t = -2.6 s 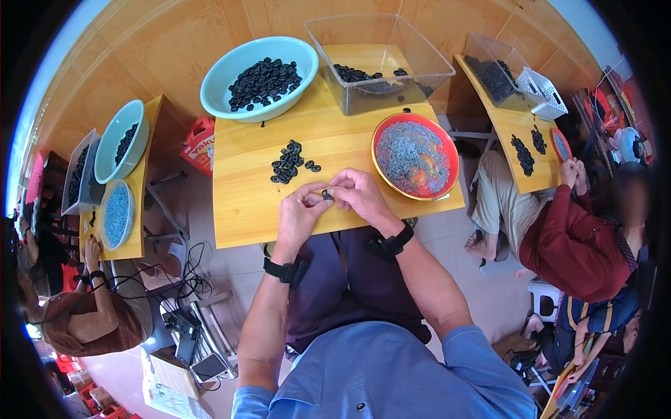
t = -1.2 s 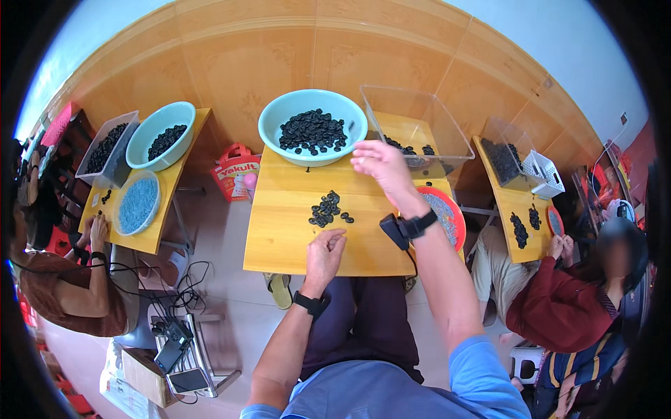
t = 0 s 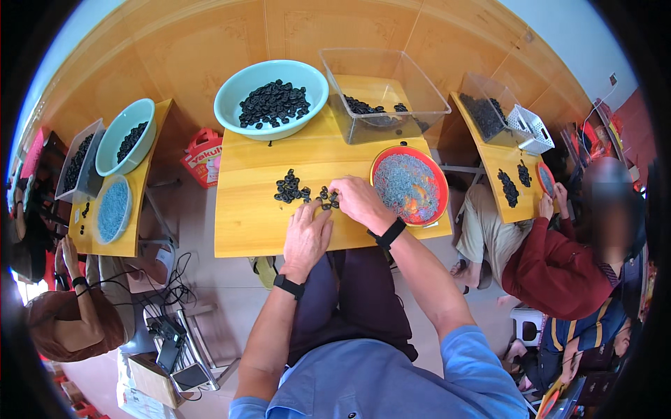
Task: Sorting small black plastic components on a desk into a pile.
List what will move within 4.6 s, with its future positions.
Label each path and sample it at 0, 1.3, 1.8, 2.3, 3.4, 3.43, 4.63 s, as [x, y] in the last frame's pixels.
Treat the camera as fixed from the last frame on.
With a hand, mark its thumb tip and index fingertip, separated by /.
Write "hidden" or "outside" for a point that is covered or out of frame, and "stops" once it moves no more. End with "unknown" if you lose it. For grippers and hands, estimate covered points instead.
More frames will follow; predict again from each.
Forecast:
left hand: [330, 224]/[331, 212] [310, 216]/[310, 212] [309, 216]/[307, 209] [310, 216]/[309, 210] [313, 218]/[313, 212] stops
right hand: [341, 193]/[335, 189] [324, 214]/[322, 210] [427, 207]/[426, 205] [415, 215]/[413, 216] [399, 206]/[401, 205] [392, 207]/[393, 205] [328, 211]/[324, 210]

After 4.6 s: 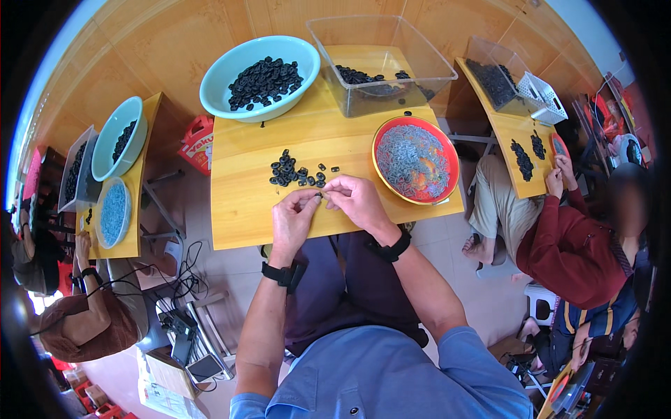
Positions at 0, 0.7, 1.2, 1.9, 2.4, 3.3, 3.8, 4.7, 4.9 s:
right hand: [328, 192]/[325, 191] [327, 191]/[325, 193] [336, 185]/[339, 181] [337, 190]/[335, 186] [328, 190]/[323, 189] [327, 195]/[321, 187] [333, 190]/[329, 184] stops

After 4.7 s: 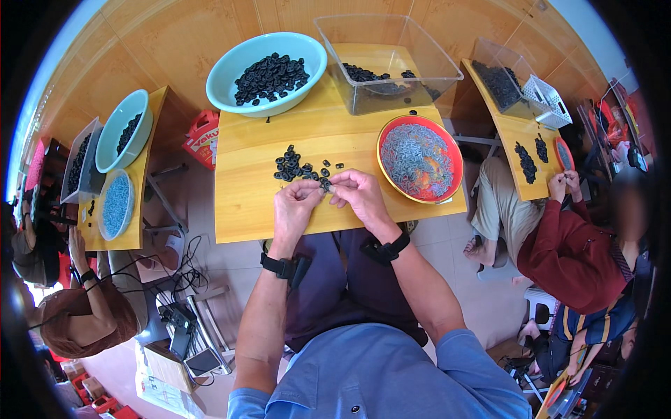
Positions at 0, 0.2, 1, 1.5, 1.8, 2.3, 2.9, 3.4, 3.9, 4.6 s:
black oval plastic shell: [326, 186] [327, 186] [329, 194] [331, 203] [334, 200] hidden hidden hidden hidden hidden
small black plastic plunger: [340, 166] [340, 166] [340, 166] [340, 166] [340, 166] [340, 166] [322, 178] [319, 192] stops
left hand: [321, 189]/[318, 185] [322, 189]/[319, 186] [332, 200]/[327, 186] [339, 206]/[331, 197] [340, 204]/[332, 194] [313, 184]/[313, 178] [312, 187]/[312, 182] [312, 191]/[314, 189] [312, 192]/[313, 187] [317, 194]/[317, 187]
right hand: [334, 187]/[331, 183] [334, 186]/[331, 183] [334, 188]/[335, 184] [335, 197]/[337, 193] [338, 195]/[340, 192] [340, 138]/[336, 135] [330, 181]/[330, 180] [339, 190]/[337, 190] [426, 190]/[423, 189] [433, 185]/[433, 185]

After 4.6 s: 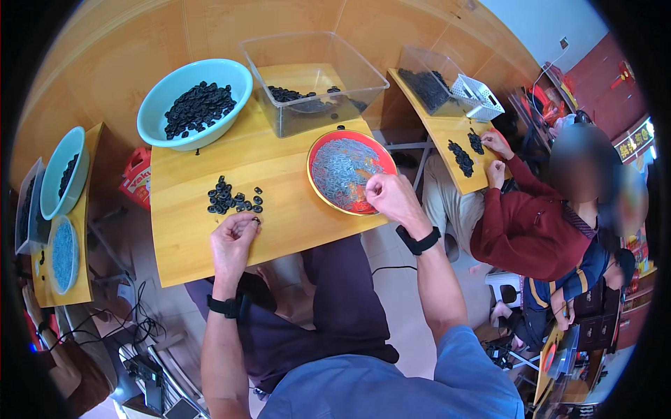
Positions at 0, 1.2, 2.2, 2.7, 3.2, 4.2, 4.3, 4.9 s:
small black plastic plunger: [256, 220] [260, 219] [259, 219] [258, 219] [240, 210] [248, 215] stops
tiny metal spring: hidden [266, 220] [264, 222] [262, 220] [258, 219] stops
left hand: [253, 223]/[253, 216] [259, 225]/[257, 217] [257, 224]/[254, 219] [258, 223]/[255, 219] [241, 211]/[239, 206] [247, 220]/[244, 213] stops
right hand: [369, 196]/[369, 195] [269, 222]/[273, 218] [268, 219]/[267, 217] [267, 218]/[268, 215] [263, 211]/[265, 202] [268, 218]/[265, 211] [269, 216]/[266, 209] [272, 206]/[269, 200]

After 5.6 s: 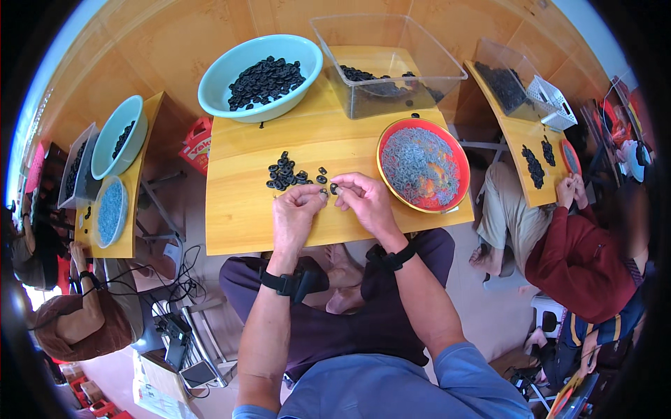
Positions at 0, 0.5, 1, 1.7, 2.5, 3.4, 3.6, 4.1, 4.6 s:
black oval plastic shell: [333, 189] [329, 192] [328, 193] [329, 193] [327, 194] [326, 202] [329, 209] [331, 204] hidden
left hand: [323, 194]/[321, 190] [322, 195]/[321, 193] [322, 194]/[321, 194] [323, 196]/[321, 194] [323, 196]/[321, 192] [332, 209]/[326, 194] [335, 214]/[328, 202] [334, 209]/[328, 200] [306, 194]/[309, 186]
right hand: [342, 189]/[333, 182] [339, 193]/[330, 185] [338, 193]/[331, 186] [338, 192]/[332, 187] [337, 195]/[329, 188] [335, 200]/[337, 193] [335, 206]/[338, 201] [337, 200]/[340, 199] [325, 136]/[324, 134]

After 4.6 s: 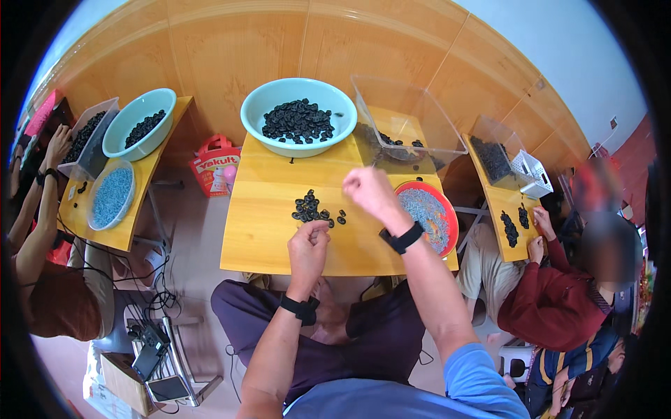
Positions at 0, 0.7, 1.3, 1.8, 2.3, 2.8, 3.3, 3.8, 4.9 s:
small black plastic plunger: [342, 213] [342, 229] [343, 241] [337, 240] [354, 257] [352, 255] [351, 254] hidden [343, 243]
left hand: [323, 230]/[326, 224] [327, 238]/[329, 233] [340, 247]/[338, 237] [334, 244]/[334, 238] [347, 262]/[351, 255] stops
right hand: [350, 183]/[348, 181] [355, 208]/[354, 207] [345, 240]/[346, 234] [351, 240]/[351, 235] [432, 245]/[431, 244] [425, 250]/[424, 248] [428, 243]/[426, 242] [426, 245]/[424, 243] [352, 248]/[350, 244]

